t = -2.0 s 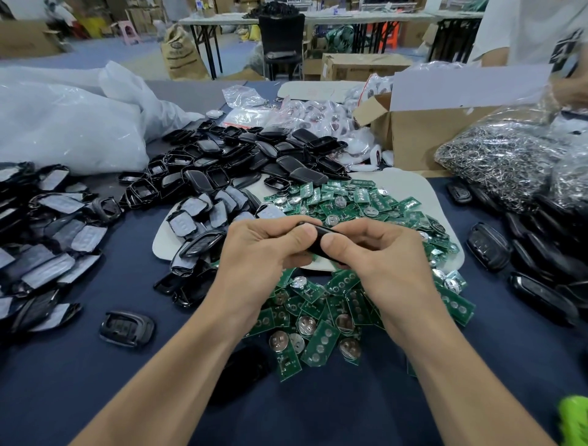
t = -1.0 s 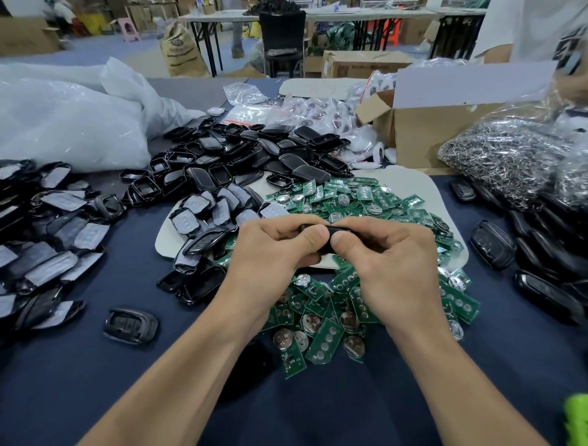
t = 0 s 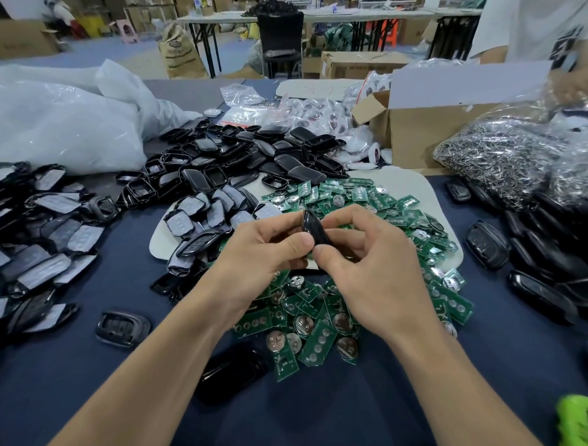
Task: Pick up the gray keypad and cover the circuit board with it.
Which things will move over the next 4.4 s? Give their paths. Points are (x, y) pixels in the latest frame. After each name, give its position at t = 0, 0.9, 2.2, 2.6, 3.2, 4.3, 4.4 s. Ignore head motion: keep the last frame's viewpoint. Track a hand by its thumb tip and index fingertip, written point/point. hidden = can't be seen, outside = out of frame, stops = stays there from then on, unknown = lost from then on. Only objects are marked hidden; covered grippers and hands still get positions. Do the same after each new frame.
black key fob: (317, 233) (311, 237) (311, 248) (310, 255) (317, 243) stops
left hand: (309, 237)/(319, 223) (301, 244)/(315, 232) (299, 245)/(310, 231) (290, 238)/(303, 237) (305, 243)/(315, 235) (312, 243)/(322, 224) (311, 244)/(323, 221)
right hand: (313, 248)/(318, 229) (309, 251)/(306, 234) (304, 266)/(304, 226) (307, 269)/(297, 232) (310, 255)/(313, 240) (325, 241)/(323, 227) (323, 239)/(320, 224)

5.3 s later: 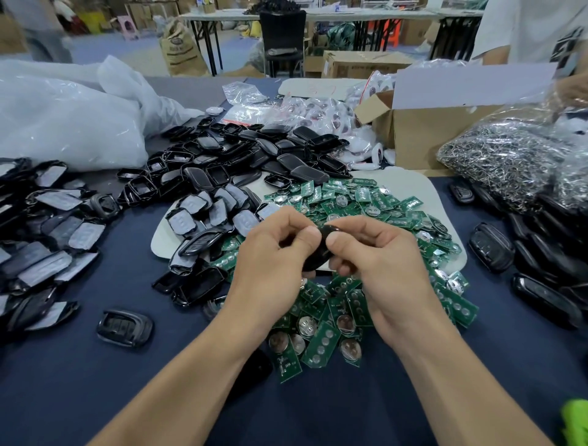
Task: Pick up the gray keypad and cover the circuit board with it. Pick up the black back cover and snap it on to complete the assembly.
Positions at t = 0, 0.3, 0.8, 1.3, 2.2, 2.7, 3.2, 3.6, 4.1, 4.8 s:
black key fob: (321, 247) (326, 238) (325, 236) (484, 173) hidden hidden hidden hidden hidden hidden
green circuit board: hidden hidden hidden hidden (303, 240) (305, 229) (245, 211) (243, 209) (294, 218) (338, 225)
black key fob housing: hidden hidden hidden hidden hidden hidden hidden (279, 169) (302, 300) (312, 302)
left hand: (311, 231)/(317, 244) (311, 236)/(319, 225) (312, 238)/(320, 225) (297, 222)/(304, 212) (246, 222)/(248, 193) (304, 243)/(301, 227) (244, 221)/(259, 207) (238, 216)/(256, 207) (289, 227)/(284, 214) (305, 284)/(306, 281)
right hand: (324, 244)/(324, 232) (332, 240)/(331, 224) (332, 234)/(331, 220) (481, 188)/(452, 178) (320, 233)/(305, 231) (321, 226)/(315, 231) (289, 185)/(276, 175) (300, 175)/(283, 184) (325, 236)/(317, 212) (348, 228)/(344, 214)

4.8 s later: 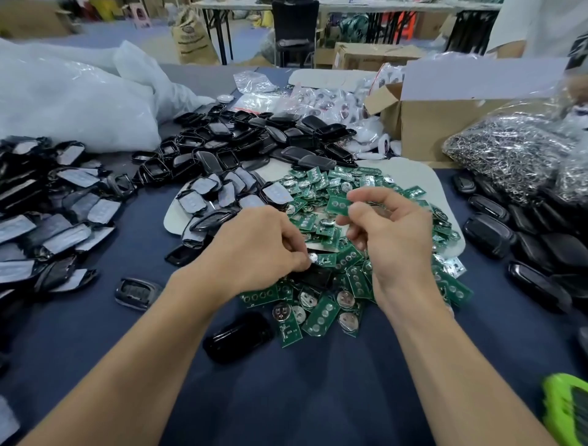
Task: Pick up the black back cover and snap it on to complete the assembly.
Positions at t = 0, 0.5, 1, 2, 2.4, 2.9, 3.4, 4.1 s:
green circuit board: (341, 206) (331, 209) (340, 200) (362, 201) (363, 196) (326, 228) (331, 216) (328, 221)
black key fob housing: (313, 278) (309, 223) (311, 207) (319, 207) (320, 208) (311, 231) (322, 220) (326, 222)
left hand: (307, 261)/(309, 259) (295, 202)/(297, 206) (294, 222)/(303, 199) (307, 220)/(310, 197) (307, 221)/(312, 196) (304, 204)/(314, 196) (314, 230)/(322, 203) (323, 233)/(331, 217)
right hand: (350, 210)/(347, 196) (338, 213)/(346, 207) (350, 206)/(354, 198) (361, 207)/(370, 194) (366, 194)/(373, 191) (325, 221)/(335, 222) (333, 206)/(338, 200) (329, 207)/(339, 214)

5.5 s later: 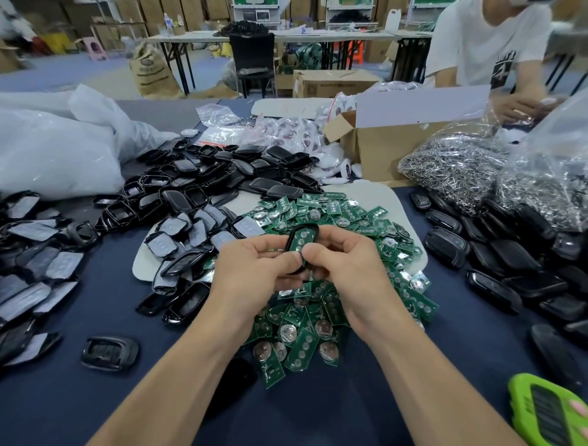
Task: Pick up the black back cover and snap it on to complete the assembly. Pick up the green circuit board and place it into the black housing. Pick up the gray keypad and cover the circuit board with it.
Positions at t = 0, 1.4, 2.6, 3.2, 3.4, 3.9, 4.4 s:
green circuit board: (301, 243) (302, 248) (305, 240) (311, 250) (288, 271) (292, 281) (292, 281)
black key fob housing: (300, 246) (301, 254) (305, 244) (310, 254) (287, 275) (291, 284) (291, 284)
black cover with gray keypad: (247, 227) hidden (250, 237) (254, 243) (243, 233) (294, 247) (295, 243)
black cover with gray keypad: (223, 240) hidden hidden hidden hidden (277, 245) (273, 237)
left hand: (301, 260)/(297, 244) (298, 252)/(293, 263) (256, 240)/(254, 222) (255, 243)/(260, 221) (248, 227)/(252, 224) (285, 228)/(301, 228) (267, 225)/(278, 233)
right hand: (303, 249)/(297, 245) (304, 261)/(295, 264) (311, 240)/(289, 234) (314, 255)/(301, 246) (297, 268)/(286, 263) (303, 237)/(303, 234) (305, 243)/(302, 236)

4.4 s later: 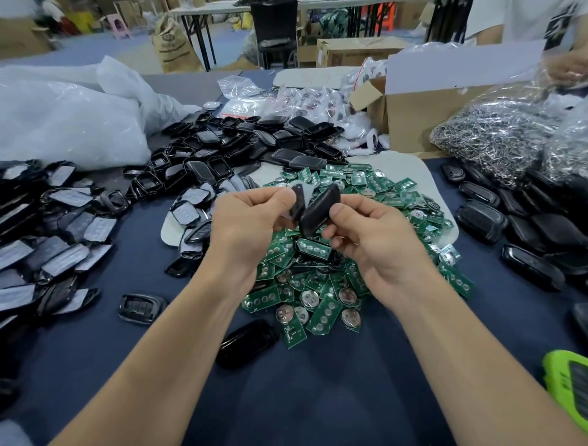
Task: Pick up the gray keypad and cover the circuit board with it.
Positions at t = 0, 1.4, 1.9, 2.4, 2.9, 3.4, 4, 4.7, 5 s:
green circuit board: (314, 248) (314, 248) (314, 248) (314, 248) (314, 248) (314, 248) (314, 248) (315, 249) (315, 237)
black key fob housing: (314, 251) (314, 251) (314, 251) (314, 251) (314, 251) (314, 251) (314, 251) (315, 252) (315, 239)
black cover with gray keypad: (319, 210) (286, 201) (316, 204) (319, 205) (317, 202) (331, 204) (320, 209) (358, 192) (336, 209)
black cover with gray keypad: (297, 202) (282, 232) stops
left hand: (290, 192)/(301, 199) (279, 200)/(285, 191) (310, 231)/(307, 195) (314, 220)/(311, 200) (312, 219)/(310, 197) (320, 220)/(331, 216) (312, 210)/(313, 211) (306, 264)/(308, 237) (308, 257)/(308, 222)
right hand: (328, 211)/(325, 204) (314, 206)/(310, 198) (328, 204)/(332, 205) (330, 208)/(332, 205) (326, 212)/(331, 204) (329, 209)/(325, 210) (320, 213)/(306, 198) (366, 189)/(347, 182) (341, 208)/(323, 199)

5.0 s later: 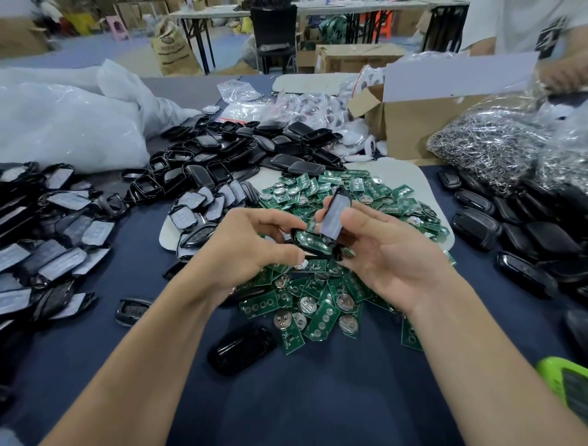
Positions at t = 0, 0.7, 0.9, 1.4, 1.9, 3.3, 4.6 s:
green circuit board: (313, 243) (301, 214) (299, 210) (299, 215) hidden hidden hidden
black key fob housing: (314, 246) (301, 217) (299, 214) (300, 218) (310, 229) (312, 234) (318, 238)
black cover with gray keypad: (334, 216) (334, 206) (328, 215) (323, 220) (315, 227) (318, 233) (320, 233)
left hand: (307, 263)/(307, 228) (288, 213)/(306, 204) (282, 208)/(305, 197) (285, 210)/(307, 200) (302, 233)/(314, 216) (305, 243)/(313, 213) (297, 215)/(309, 224)
right hand: (339, 215)/(322, 205) (337, 203)/(328, 196) (333, 210)/(321, 204) (328, 216)/(319, 211) (299, 242)/(311, 225) (303, 252)/(313, 221) (315, 225)/(319, 219)

